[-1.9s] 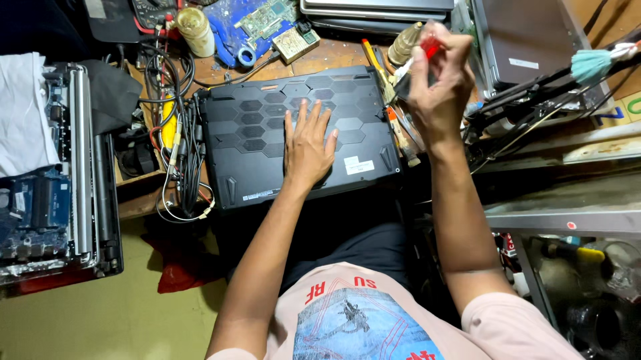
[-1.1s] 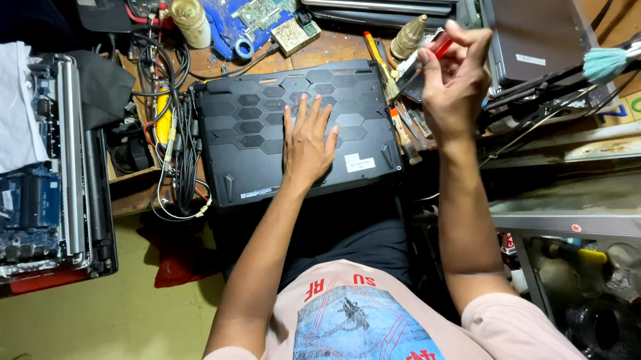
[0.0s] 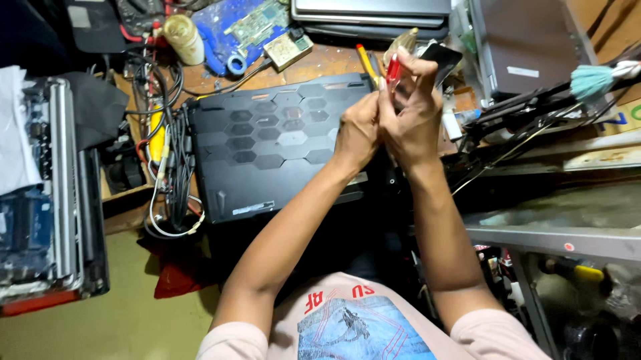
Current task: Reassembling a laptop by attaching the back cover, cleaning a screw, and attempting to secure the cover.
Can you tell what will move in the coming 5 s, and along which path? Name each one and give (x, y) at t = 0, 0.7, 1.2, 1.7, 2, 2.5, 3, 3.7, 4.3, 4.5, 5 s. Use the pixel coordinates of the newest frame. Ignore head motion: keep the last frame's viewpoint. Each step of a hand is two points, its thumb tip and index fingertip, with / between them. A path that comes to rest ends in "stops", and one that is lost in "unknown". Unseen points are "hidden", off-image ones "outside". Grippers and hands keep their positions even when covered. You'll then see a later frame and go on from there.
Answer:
red-handled screwdriver: (392, 80) (463, 91) (425, 127) (415, 130) (412, 138) (413, 141) (412, 143) (421, 85) (411, 79) (403, 67) (402, 65)
left hand: (385, 106)/(384, 113) (375, 122)/(382, 117) (349, 123)/(350, 117) (349, 123)/(351, 122) (340, 111)/(338, 114) (339, 102)/(340, 105) (338, 100)/(341, 104) (333, 105)/(329, 94) (333, 106)/(330, 96) unknown
right hand: (382, 84)/(402, 64) (469, 80)/(527, 73) (378, 120)/(386, 119) (374, 121)/(378, 121) (371, 123)/(376, 124) (379, 124)/(383, 124) (377, 122)/(383, 123) (383, 81)/(383, 82) (378, 84)/(379, 87) (369, 78)/(373, 80) (371, 77)/(374, 82)

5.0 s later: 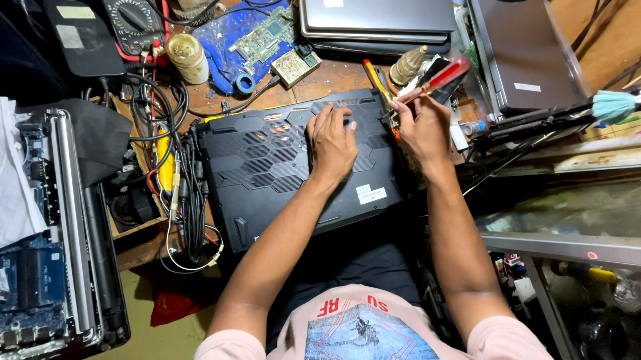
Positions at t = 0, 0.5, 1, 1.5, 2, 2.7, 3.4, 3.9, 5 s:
red-handled screwdriver: (426, 87) (448, 95) (454, 102) (455, 105) (452, 102) (429, 90) (424, 94) (466, 109) (450, 78)
left hand: (353, 125)/(349, 115) (371, 127)/(366, 124) (369, 125)/(364, 124) (370, 122)/(366, 124) (374, 126)/(366, 117) (361, 118)/(359, 110) (362, 121)/(362, 112) (373, 127)/(377, 124) (372, 116)/(372, 111)
right hand: (394, 98)/(396, 102) (399, 104)/(398, 110) (408, 105)/(409, 111) (411, 105)/(410, 112) (404, 105)/(402, 111) (395, 98)/(401, 102) (391, 103)/(397, 107) (417, 108)/(414, 116) (396, 94)/(397, 101)

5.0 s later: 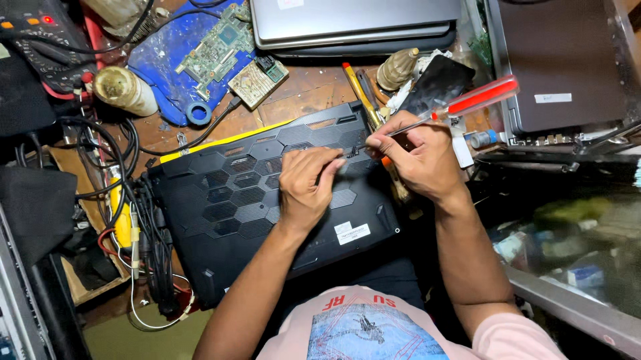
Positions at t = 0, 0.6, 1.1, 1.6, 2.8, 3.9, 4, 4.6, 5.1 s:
red-handled screwdriver: (439, 115) (431, 100) (411, 84) (411, 80) (403, 87) (400, 72) (396, 69) (388, 95) (413, 100)
left hand: (343, 160)/(343, 154) (345, 169)/(338, 136) (346, 171)/(340, 137) (346, 170)/(339, 137) (327, 191)/(316, 168) (272, 218)/(256, 193) (271, 219)/(256, 194) (276, 215)/(266, 195) (307, 197)/(299, 179)
right hand: (369, 137)/(372, 142) (378, 107)/(387, 112) (365, 98)/(380, 104) (369, 101)/(376, 101) (377, 99)/(365, 97) (375, 80)/(375, 65) (371, 76)/(400, 64) (387, 85)/(412, 71) (399, 80)/(446, 84)

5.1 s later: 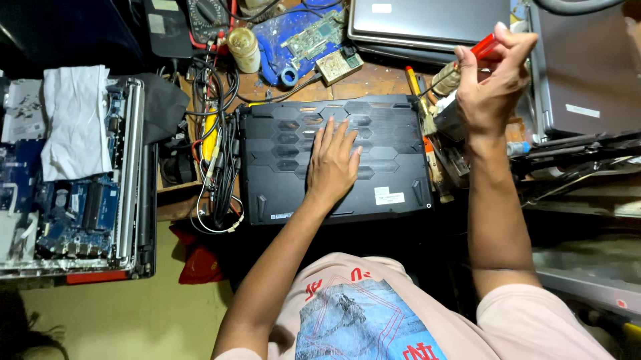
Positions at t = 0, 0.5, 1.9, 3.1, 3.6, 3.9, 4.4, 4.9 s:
red-handled screwdriver: (470, 55) (441, 57) (365, 141) (363, 152) (364, 157) (373, 152) (369, 157) (367, 153)
left hand: (359, 149)/(356, 133) (358, 149)/(355, 132) (305, 160)/(304, 152) (298, 164)/(298, 166) (283, 158)/(292, 162) (275, 158)/(283, 159) (290, 163)/(290, 158) (291, 166)/(288, 160)
right hand: (462, 42)/(498, 39) (435, 42)/(466, 33) (337, 147)/(347, 142) (332, 157)/(345, 153) (330, 160)/(344, 156) (344, 153)/(357, 151) (337, 158)/(352, 155) (337, 158)/(351, 153)

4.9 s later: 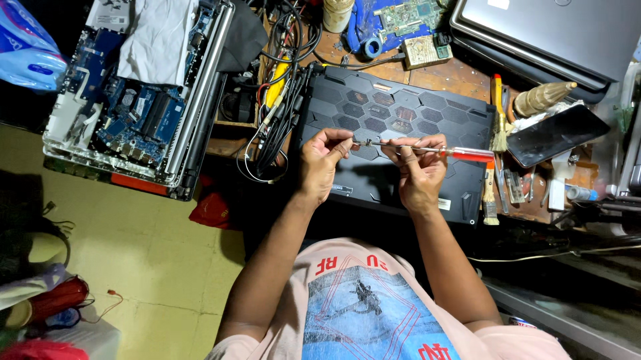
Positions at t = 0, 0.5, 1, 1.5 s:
red-handled screwdriver: (439, 150) (400, 76) (347, 54) (323, 51)
left hand: (352, 140)/(350, 132) (314, 121)/(302, 103) (322, 123)/(294, 102) (324, 124)/(291, 99)
right hand: (405, 145)/(420, 144) (359, 87)/(365, 84) (335, 72)/(332, 74) (317, 73)/(315, 71)

